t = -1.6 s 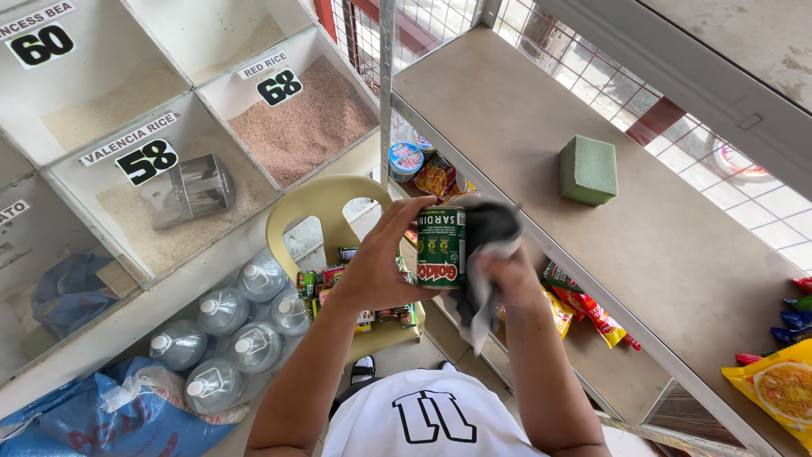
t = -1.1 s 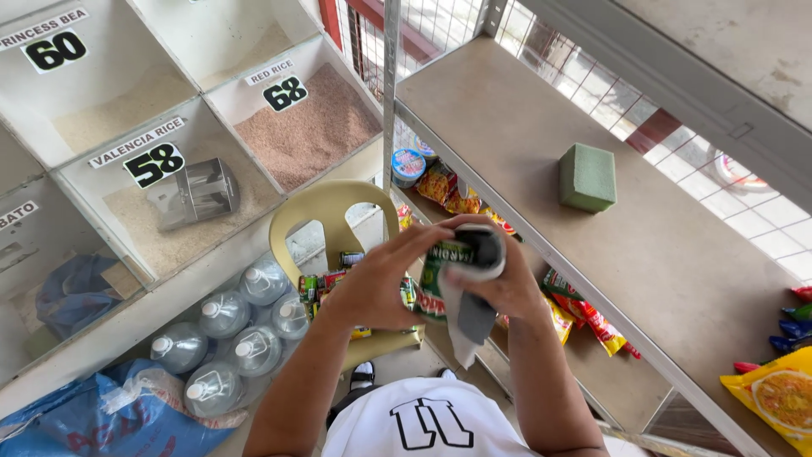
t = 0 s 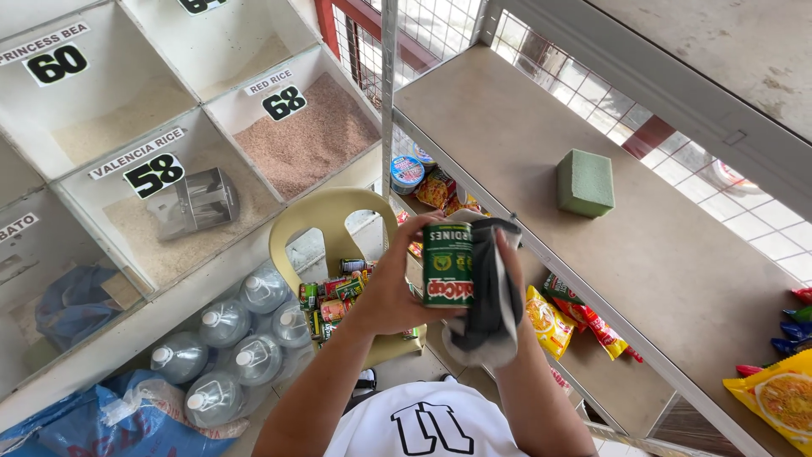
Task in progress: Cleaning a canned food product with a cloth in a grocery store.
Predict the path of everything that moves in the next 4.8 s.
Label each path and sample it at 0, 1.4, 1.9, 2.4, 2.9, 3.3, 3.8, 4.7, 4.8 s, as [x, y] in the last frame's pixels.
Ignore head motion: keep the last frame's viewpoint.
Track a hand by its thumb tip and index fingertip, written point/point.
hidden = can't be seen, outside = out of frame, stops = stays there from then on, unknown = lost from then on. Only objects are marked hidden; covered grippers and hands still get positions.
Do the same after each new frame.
green sardine can: [448, 264] [433, 279] [434, 263] [432, 273] [432, 275] [424, 262] [429, 270] [425, 257] [421, 258]
gray and white cloth: [487, 287] [466, 262] [471, 259] [457, 267] [466, 264] [459, 260] [452, 275] [485, 275] [482, 272]
left hand: [468, 310]/[438, 218] [427, 310]/[445, 233] [435, 310]/[423, 219] [430, 307]/[430, 221] [429, 305]/[440, 230] [425, 294]/[431, 219] [415, 296]/[434, 218] [437, 299]/[413, 210] [431, 297]/[404, 208]
right hand: [512, 214]/[482, 224] [449, 240]/[453, 228] [445, 272]/[458, 212] [427, 315]/[444, 215] [451, 234]/[453, 225] [453, 278]/[451, 243] [426, 279]/[440, 218] [479, 249]/[470, 238] [477, 258]/[471, 235]

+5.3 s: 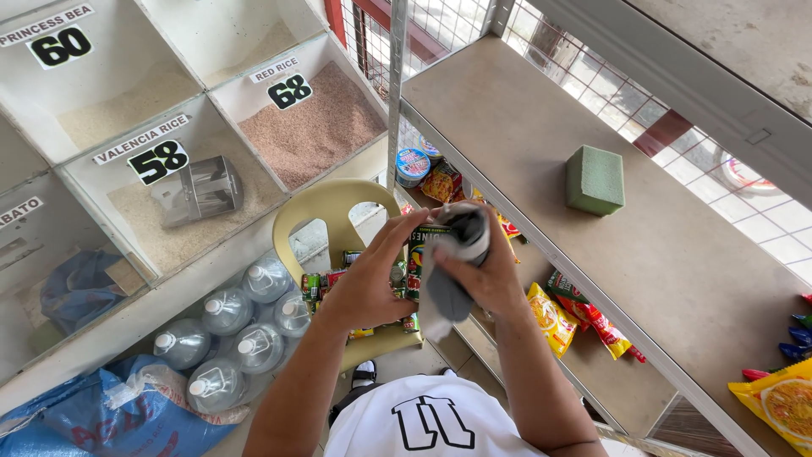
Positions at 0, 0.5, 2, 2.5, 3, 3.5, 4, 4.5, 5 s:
gray and white cloth: [453, 267] [453, 275] [463, 258] [480, 253] [462, 262] [451, 264] [463, 265] [487, 250] [455, 252]
left hand: [420, 297]/[427, 211] [432, 294]/[428, 208] [433, 297]/[438, 218] [435, 300]/[433, 213] [437, 286]/[423, 204] [432, 295]/[426, 214] [433, 304]/[443, 228] [440, 305]/[421, 214] [433, 295]/[419, 213]
right hand: [432, 257]/[451, 207] [420, 291]/[436, 221] [445, 246]/[457, 206] [492, 203]/[477, 207] [482, 232]/[460, 229] [420, 306]/[444, 204] [448, 242]/[451, 221] [477, 226]/[475, 214] [440, 249]/[447, 203]

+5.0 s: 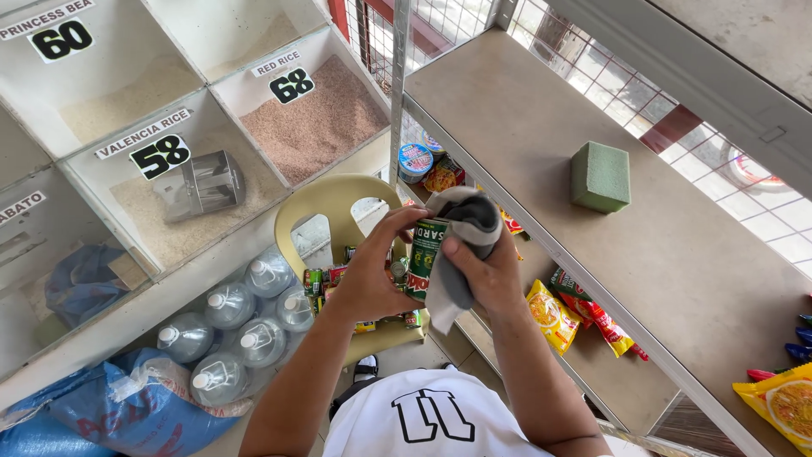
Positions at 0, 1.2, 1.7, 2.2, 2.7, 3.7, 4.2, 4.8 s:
green sardine can: [428, 259] [431, 250] [430, 257] [440, 274] [434, 252] [433, 273] [442, 270] [446, 278]
gray and white cloth: [461, 254] [457, 260] [458, 261] [480, 267] [479, 264] [466, 274] [498, 265] [473, 274]
left hand: [437, 296]/[424, 214] [436, 286]/[427, 202] [424, 290]/[436, 212] [441, 303]/[452, 229] [436, 286]/[422, 202] [430, 298]/[454, 228] [442, 310]/[437, 218] [442, 315]/[455, 231]
right hand: [445, 251]/[453, 204] [430, 296]/[445, 217] [436, 248]/[451, 207] [468, 235]/[456, 226] [495, 258]/[475, 224] [449, 247]/[449, 235] [484, 229]/[477, 229] [440, 312]/[465, 200]

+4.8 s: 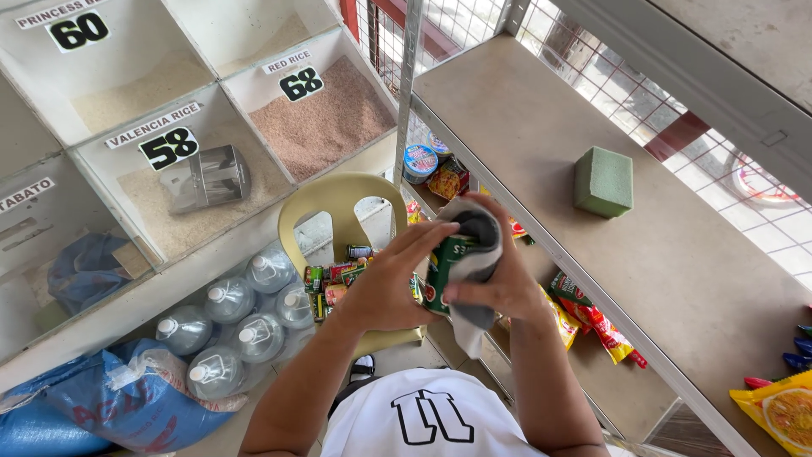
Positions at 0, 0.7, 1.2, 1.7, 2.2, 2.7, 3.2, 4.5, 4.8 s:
green sardine can: [448, 272] [451, 278] [438, 256] [432, 268] [430, 273] [422, 262] [433, 265] [429, 255] [430, 258]
gray and white cloth: [475, 269] [492, 253] [466, 261] [462, 259] [464, 254] [462, 255] [454, 261] [454, 273] [459, 266]
left hand: [443, 309]/[458, 225] [446, 312]/[462, 230] [439, 291]/[438, 203] [434, 302]/[446, 220] [425, 303]/[442, 228] [423, 295]/[417, 227] [424, 304]/[426, 217] [436, 292]/[424, 204] [427, 293]/[431, 211]
right hand: [441, 306]/[468, 195] [505, 200]/[495, 214] [473, 267]/[471, 215] [427, 293]/[451, 210] [436, 233]/[450, 219] [473, 250]/[462, 213] [416, 310]/[444, 213] [424, 306]/[450, 206] [433, 257]/[445, 215]

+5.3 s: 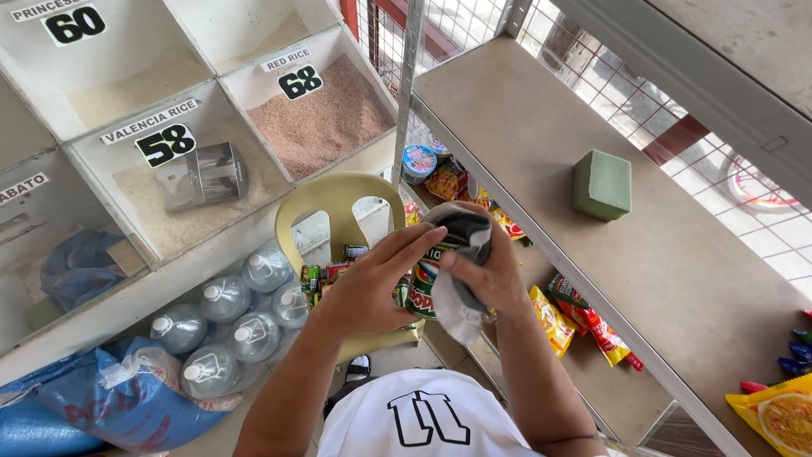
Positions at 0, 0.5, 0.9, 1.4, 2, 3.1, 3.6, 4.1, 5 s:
green sardine can: [431, 279] [424, 256] [438, 265] [444, 258] [433, 257] [431, 273] [428, 254] [433, 267] [423, 252]
gray and white cloth: [461, 267] [479, 250] [457, 258] [458, 257] [489, 251] [468, 273] [490, 253] [459, 262] [480, 246]
left hand: [420, 305]/[442, 236] [423, 298]/[421, 209] [425, 303]/[441, 219] [434, 298]/[443, 211] [426, 289]/[441, 208] [431, 301]/[449, 231] [425, 287]/[421, 204] [425, 301]/[441, 219] [420, 288]/[426, 202]
right hand: [435, 264]/[446, 207] [515, 209]/[478, 213] [430, 278]/[456, 213] [426, 309]/[452, 213] [519, 221]/[487, 224] [445, 248]/[442, 224] [532, 243]/[507, 226] [440, 256]/[458, 206] [518, 200]/[484, 193]

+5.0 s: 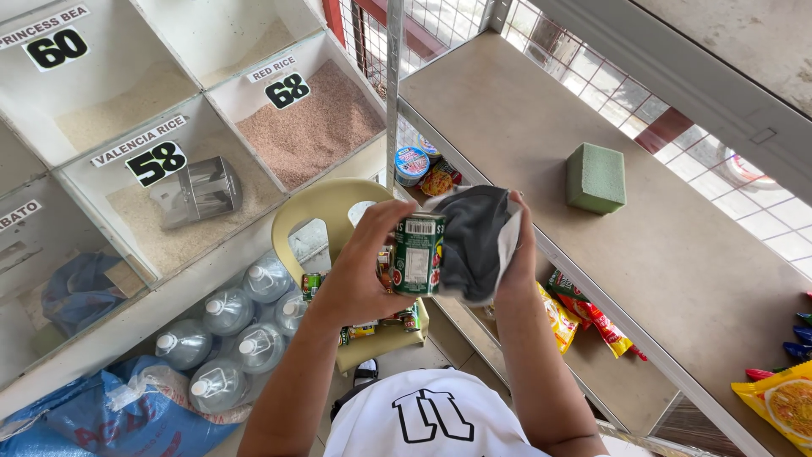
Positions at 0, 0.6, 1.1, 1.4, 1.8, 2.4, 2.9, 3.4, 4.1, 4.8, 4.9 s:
green sardine can: [417, 254] [421, 262] [425, 262] [428, 273] [420, 262] [422, 268] [427, 271] [415, 251] [423, 261] [419, 253] [415, 246]
gray and white cloth: [476, 242] [448, 255] [445, 261] [467, 258] [480, 262] [454, 263] [471, 240] [460, 246] [448, 265] [488, 233] [493, 230]
left hand: [416, 290]/[417, 203] [419, 292]/[438, 216] [420, 298]/[441, 223] [422, 302]/[440, 225] [424, 302]/[416, 210] [421, 307]/[420, 215] [420, 306]/[429, 217] [419, 287]/[413, 201] [427, 298]/[423, 212] [420, 291]/[420, 202] [418, 288]/[411, 199]
right hand: [512, 195]/[477, 189] [413, 275]/[436, 207] [411, 308]/[428, 207] [448, 232]/[450, 230] [506, 235]/[478, 240] [426, 276]/[437, 216] [495, 203]/[485, 197] [500, 240]/[465, 205] [421, 299]/[431, 210] [542, 197]/[502, 185] [535, 206]/[500, 189]

